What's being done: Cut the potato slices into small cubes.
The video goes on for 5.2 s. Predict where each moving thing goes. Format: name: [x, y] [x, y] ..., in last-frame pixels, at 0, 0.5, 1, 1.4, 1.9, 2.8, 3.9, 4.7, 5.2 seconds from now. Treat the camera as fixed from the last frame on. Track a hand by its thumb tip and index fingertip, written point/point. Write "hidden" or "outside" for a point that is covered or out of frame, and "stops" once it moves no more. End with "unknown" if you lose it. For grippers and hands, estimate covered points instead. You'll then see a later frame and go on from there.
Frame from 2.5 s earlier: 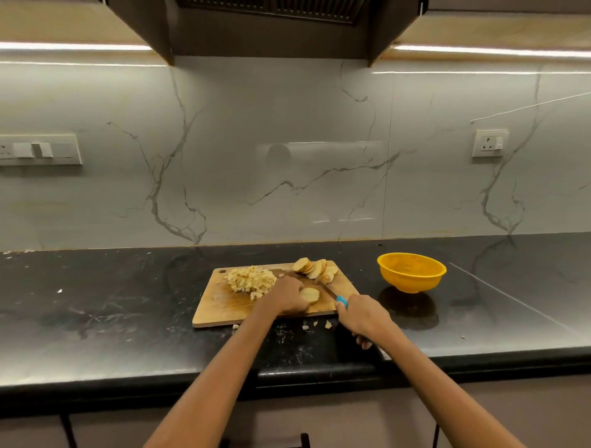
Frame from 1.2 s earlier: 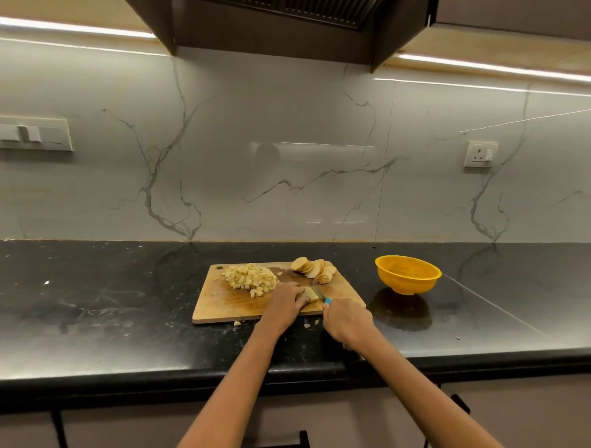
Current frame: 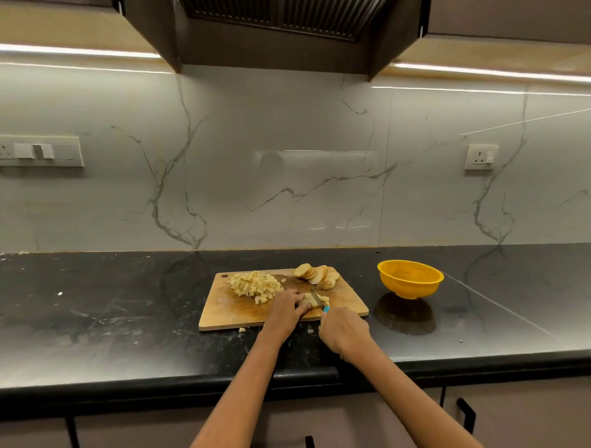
knife with blue handle: [325, 308] [323, 312] [325, 309] [316, 306] [323, 317] [311, 306] [305, 303] [312, 309] [308, 310]
left hand: [310, 301]/[304, 293] [311, 301]/[302, 302] [307, 299]/[300, 293] [309, 304]/[305, 310] [307, 301]/[304, 303] [303, 303]/[303, 310] [299, 301]/[297, 295] [295, 299]/[292, 290] [297, 300]/[293, 293]
right hand: [326, 315]/[332, 320] [325, 326]/[329, 329] [324, 313]/[332, 323] [318, 317]/[321, 318] [327, 332]/[330, 331] [315, 322]/[317, 321] [308, 314]/[311, 319] [311, 315]/[318, 322] [310, 322]/[314, 322]

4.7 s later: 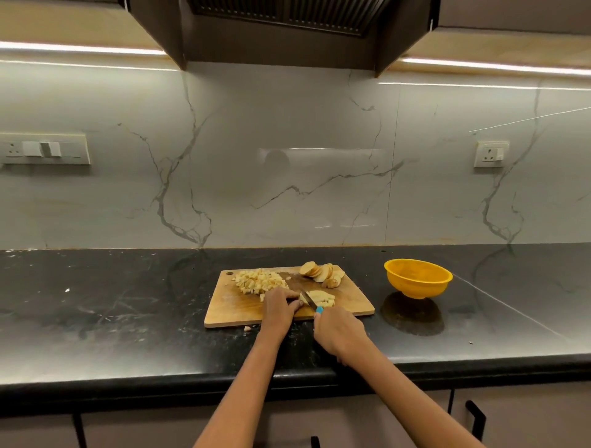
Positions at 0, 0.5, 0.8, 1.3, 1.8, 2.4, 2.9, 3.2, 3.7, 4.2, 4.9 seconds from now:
knife with blue handle: [318, 309] [314, 309] [325, 307] [331, 302] [315, 301] [317, 294] [303, 284] [314, 268] [336, 241] [346, 233] [345, 235]
potato slice, cut into cubes: [319, 298] [319, 298] [315, 299] [315, 299] [298, 296] [291, 294] [286, 291] [290, 288] hidden hidden hidden
left hand: [301, 297]/[298, 289] [303, 298]/[299, 292] [299, 297]/[296, 289] [286, 294]/[284, 282] [298, 304]/[293, 298] [300, 299]/[282, 282] [278, 288]/[267, 271] [306, 292]/[298, 280] [300, 273]/[304, 267] [291, 260]/[298, 253] [317, 279]/[308, 258]
right hand: [317, 314]/[324, 321] [316, 321]/[320, 322] [324, 315]/[332, 318] [331, 304]/[337, 314] [318, 313]/[317, 328] [316, 300]/[318, 320] [302, 290]/[305, 305] [313, 269]/[315, 287] [331, 243]/[327, 257] [333, 235]/[336, 248] [334, 237]/[339, 249]

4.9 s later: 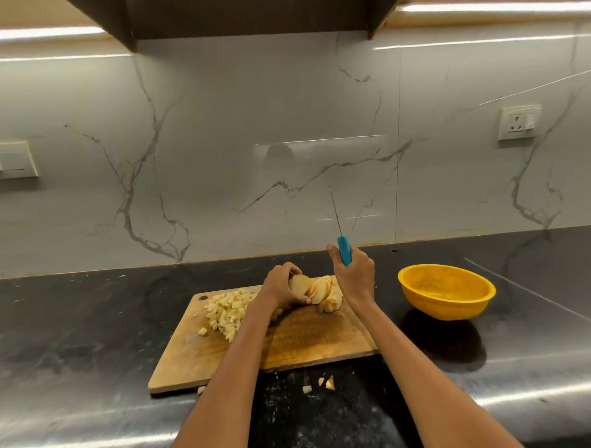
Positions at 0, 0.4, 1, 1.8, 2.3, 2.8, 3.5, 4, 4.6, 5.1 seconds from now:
knife with blue handle: [343, 240] [340, 241] [342, 266] [339, 345] [328, 338] [340, 363] [333, 353] [322, 343] [331, 353] [316, 340]
round potato slice: [299, 285] [300, 272] [313, 330] [309, 332] stops
left hand: [311, 298]/[300, 271] [310, 285]/[299, 258] [325, 347]/[326, 305] [314, 337]/[304, 319] [314, 338]/[303, 319] [313, 337]/[302, 319] [309, 334]/[302, 319] [311, 337]/[302, 323] [304, 335]/[300, 322] [305, 337]/[302, 328]
right hand: [329, 244]/[336, 259] [328, 246]/[336, 261] [335, 267]/[332, 288] [339, 345]/[353, 388] [328, 348]/[339, 382] [342, 379]/[350, 375] [338, 366]/[343, 371] [326, 362]/[332, 363] [327, 361]/[341, 373] [321, 360]/[327, 381]

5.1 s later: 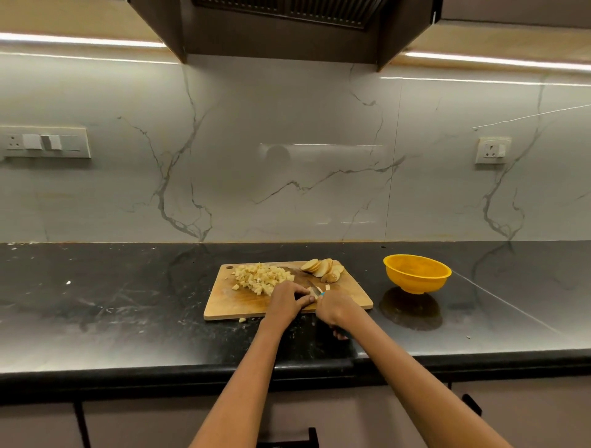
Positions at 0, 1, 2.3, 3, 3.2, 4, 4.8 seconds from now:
knife with blue handle: [322, 295] [330, 307] [316, 296] [335, 304] [325, 304] [323, 309] [350, 288]
left hand: [313, 295]/[310, 290] [308, 293]/[305, 288] [309, 294]/[308, 291] [303, 292]/[303, 286] [304, 293]/[302, 288] [305, 293]/[304, 289] [305, 298]/[331, 281]
right hand: [325, 308]/[328, 322] [330, 307]/[335, 323] [319, 310]/[322, 306] [335, 308]/[343, 326] [323, 306]/[334, 333] [325, 321]/[330, 321] [348, 286]/[354, 297]

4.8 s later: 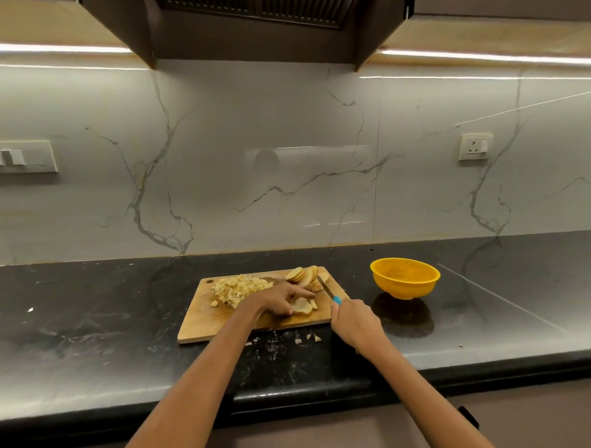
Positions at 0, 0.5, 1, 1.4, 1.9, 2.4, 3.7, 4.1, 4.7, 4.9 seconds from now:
knife with blue handle: [335, 298] [337, 299] [337, 300] [340, 313] [328, 309] [327, 312] [319, 308] [309, 304] [328, 327] [325, 317]
round potato slice: [304, 306] [306, 306] [315, 304] [316, 304] [305, 305] stops
left hand: [289, 311]/[316, 291] [294, 312]/[311, 292] [311, 307]/[311, 288] [314, 310]/[308, 313] [305, 308]/[300, 300] [302, 306]/[296, 288] [303, 304]/[299, 302] [303, 308]/[296, 314] [301, 306]/[297, 295] [299, 305]/[293, 292]
right hand: [333, 296]/[340, 308] [333, 298]/[340, 309] [333, 299]/[341, 310] [340, 318]/[347, 322] [330, 316]/[333, 318] [327, 318]/[334, 322] [316, 311]/[325, 319] [314, 315]/[317, 325] [329, 335]/[337, 336] [322, 319]/[333, 330]

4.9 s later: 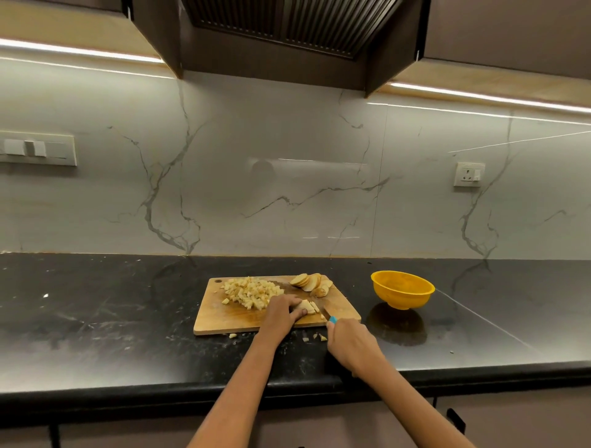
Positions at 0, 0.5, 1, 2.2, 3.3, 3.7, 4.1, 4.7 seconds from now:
knife with blue handle: [331, 319] [316, 314] [326, 330] [318, 326] [307, 312] [315, 328] [311, 315] [303, 314]
right hand: [328, 320]/[336, 332] [316, 321]/[320, 324] [335, 343]/[336, 338] [323, 338]/[324, 335] [309, 323]/[313, 328] [319, 341]/[320, 340] [310, 322]/[315, 329] [305, 326]/[306, 323]

